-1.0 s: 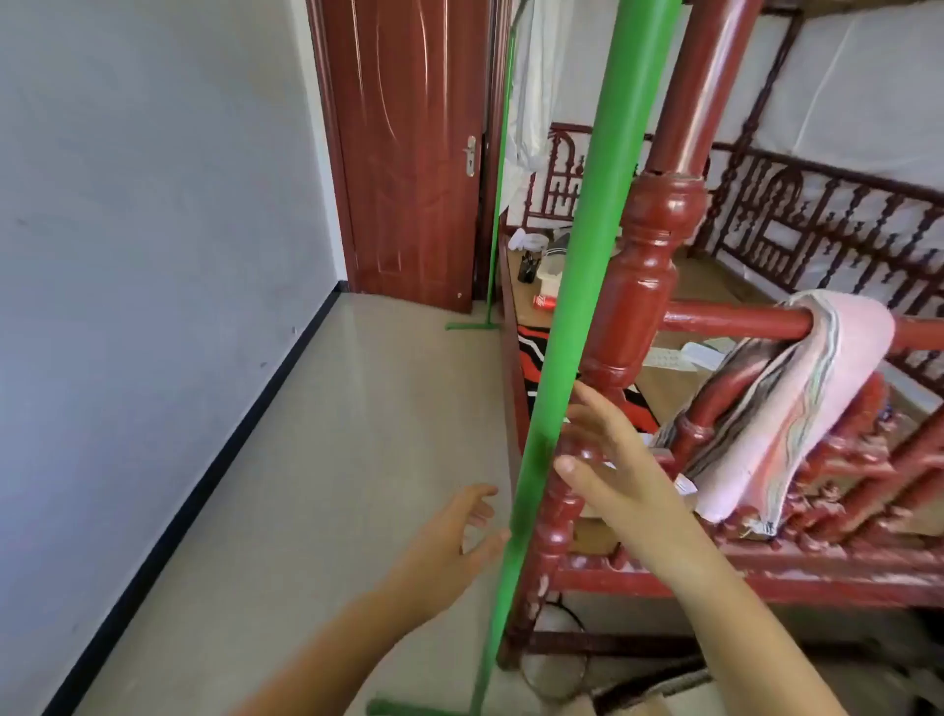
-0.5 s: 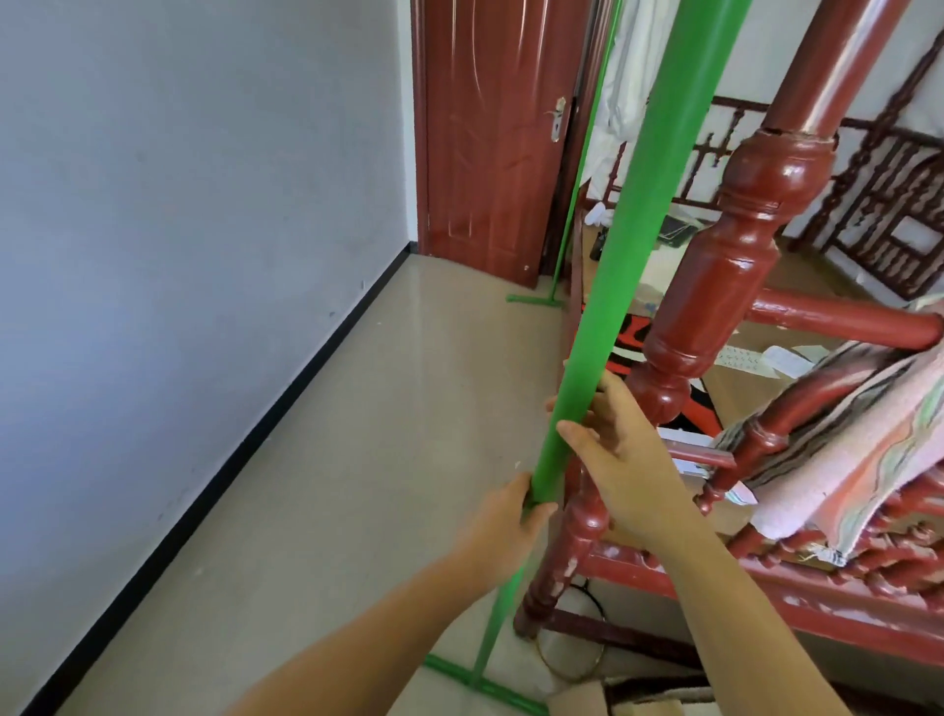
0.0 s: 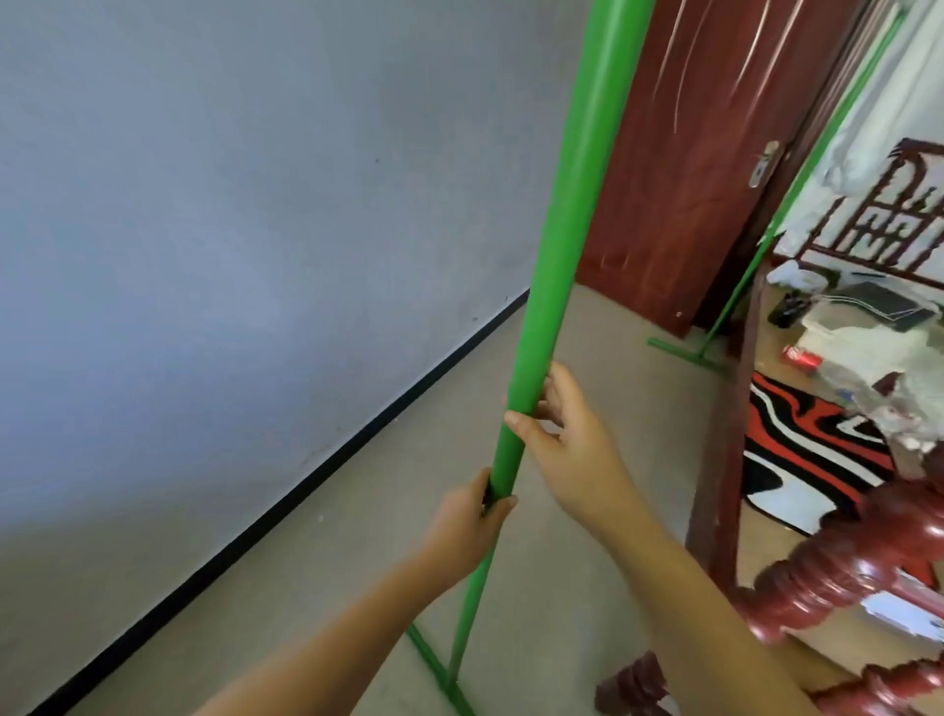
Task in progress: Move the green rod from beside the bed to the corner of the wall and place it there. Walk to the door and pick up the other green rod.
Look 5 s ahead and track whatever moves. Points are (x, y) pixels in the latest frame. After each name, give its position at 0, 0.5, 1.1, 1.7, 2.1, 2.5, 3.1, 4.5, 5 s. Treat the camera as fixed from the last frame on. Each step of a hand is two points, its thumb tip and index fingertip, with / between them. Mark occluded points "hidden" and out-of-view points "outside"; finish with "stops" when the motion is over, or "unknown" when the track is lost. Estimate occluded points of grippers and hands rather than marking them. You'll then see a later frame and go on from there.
green rod with T-shaped base: (533, 362) (179, 309) outside outside outside stops
left hand: (515, 494)/(507, 491) (245, 422)/(242, 423) outside outside outside (64, 607)/(66, 569) (416, 437)/(424, 411) (669, 239)/(672, 234) (697, 208)/(698, 205)
right hand: (505, 411)/(506, 373) (167, 333)/(167, 303) outside outside outside (306, 545)/(335, 509) (573, 464)/(584, 457) (758, 287)/(763, 268) (774, 249)/(778, 240)

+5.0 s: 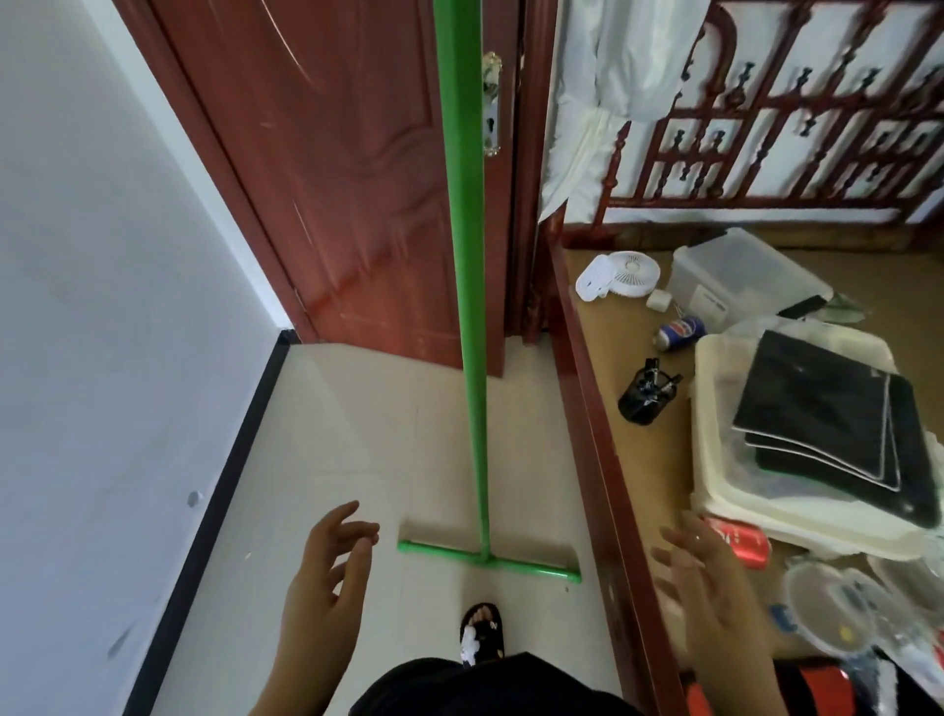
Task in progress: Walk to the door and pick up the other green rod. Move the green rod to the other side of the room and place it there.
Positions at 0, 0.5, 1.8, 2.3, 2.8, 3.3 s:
green rod with T-shaped base: (470, 295) (470, 295) (46, 258) outside outside outside
left hand: (368, 545)/(368, 506) (488, 368)/(479, 345) (157, 313)/(158, 325) (72, 290)/(77, 298) (11, 306)/outside outside
right hand: (662, 553)/(661, 512) (483, 319)/(467, 280) (95, 257)/(77, 255) (13, 243)/outside outside outside

